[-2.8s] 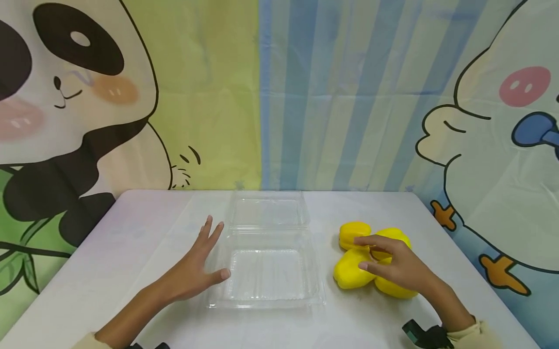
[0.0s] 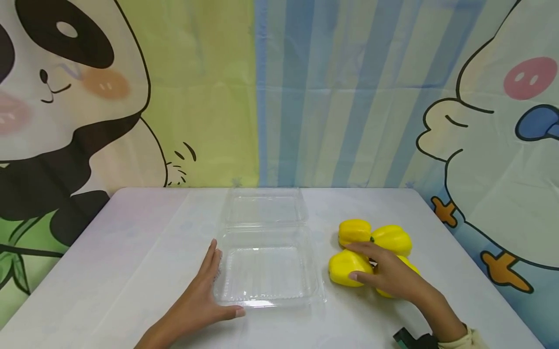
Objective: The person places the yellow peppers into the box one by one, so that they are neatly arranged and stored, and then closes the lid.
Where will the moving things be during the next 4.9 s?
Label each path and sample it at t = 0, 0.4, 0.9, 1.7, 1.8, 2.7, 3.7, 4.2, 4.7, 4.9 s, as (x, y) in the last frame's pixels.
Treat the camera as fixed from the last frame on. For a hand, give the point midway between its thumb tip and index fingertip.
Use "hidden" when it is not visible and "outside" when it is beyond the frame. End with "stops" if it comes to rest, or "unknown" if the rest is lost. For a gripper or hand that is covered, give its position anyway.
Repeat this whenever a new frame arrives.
yellow bell pepper: (349, 269) (350, 269) (350, 268) (347, 255) (347, 254) (338, 249) (320, 252) (309, 257) (301, 264) (300, 268)
right hand: (345, 263) (346, 263) (344, 261) (349, 250) (349, 248) (342, 244) (322, 247) (310, 253) (301, 260) (298, 264)

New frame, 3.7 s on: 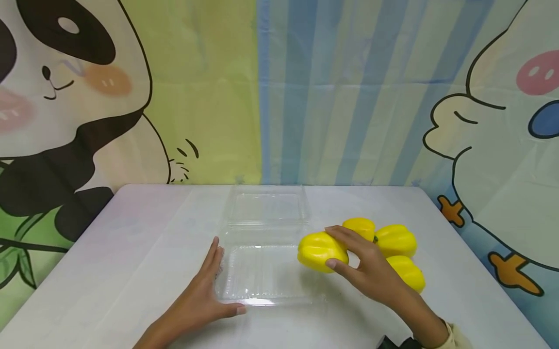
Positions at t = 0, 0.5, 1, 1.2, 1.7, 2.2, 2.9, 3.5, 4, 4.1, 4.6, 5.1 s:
yellow bell pepper: (322, 252) (311, 257) (303, 264) (301, 268) (297, 277) (294, 279) stops
right hand: (324, 247) (312, 253) (303, 259) (300, 264) (294, 275) (290, 278) (289, 280) (292, 274) (291, 275) stops

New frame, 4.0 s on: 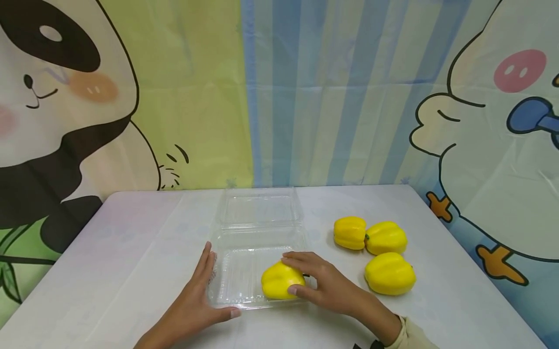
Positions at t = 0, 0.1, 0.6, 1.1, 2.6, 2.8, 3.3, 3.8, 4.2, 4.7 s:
right hand: (283, 276) (283, 277) (282, 277) (280, 278) (282, 281) (282, 281) (283, 279) (296, 259) (309, 246) (321, 234)

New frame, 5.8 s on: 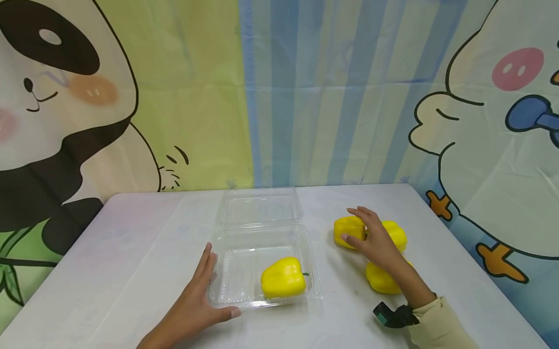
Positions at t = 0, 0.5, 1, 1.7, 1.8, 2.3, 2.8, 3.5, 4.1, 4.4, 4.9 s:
yellow bell pepper: (349, 233) (350, 233) (345, 236) (340, 238) (337, 238) (336, 238) (336, 237) (330, 233) (328, 231) (327, 230) (325, 227)
right hand: (344, 224) (349, 229) (344, 233) (338, 238) (336, 239) (334, 239) (333, 238) (330, 235) (328, 233) (328, 232) (326, 229)

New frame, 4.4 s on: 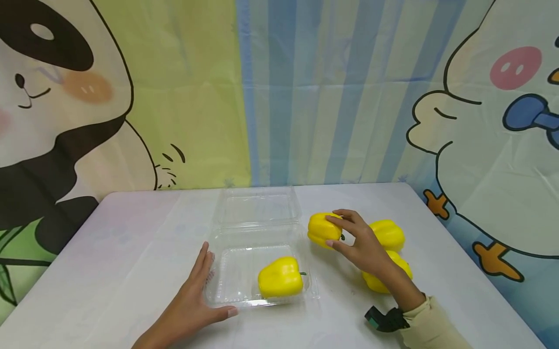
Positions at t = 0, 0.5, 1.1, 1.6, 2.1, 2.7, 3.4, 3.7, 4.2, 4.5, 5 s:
yellow bell pepper: (325, 230) (322, 227) (306, 225) (298, 227) (289, 230) (280, 236) (280, 238) (280, 240) (280, 240) (280, 240) (280, 246)
right hand: (326, 232) (323, 228) (307, 228) (299, 230) (292, 230) (281, 234) (282, 236) (281, 238) (282, 235) (282, 235) (280, 241)

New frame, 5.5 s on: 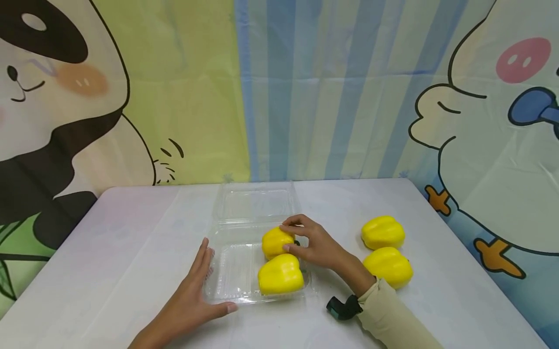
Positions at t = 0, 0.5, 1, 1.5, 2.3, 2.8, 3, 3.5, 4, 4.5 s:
right hand: (280, 239) (280, 238) (280, 239) (281, 238) (281, 238) (281, 236) (284, 233) (299, 232) (311, 234) (329, 240)

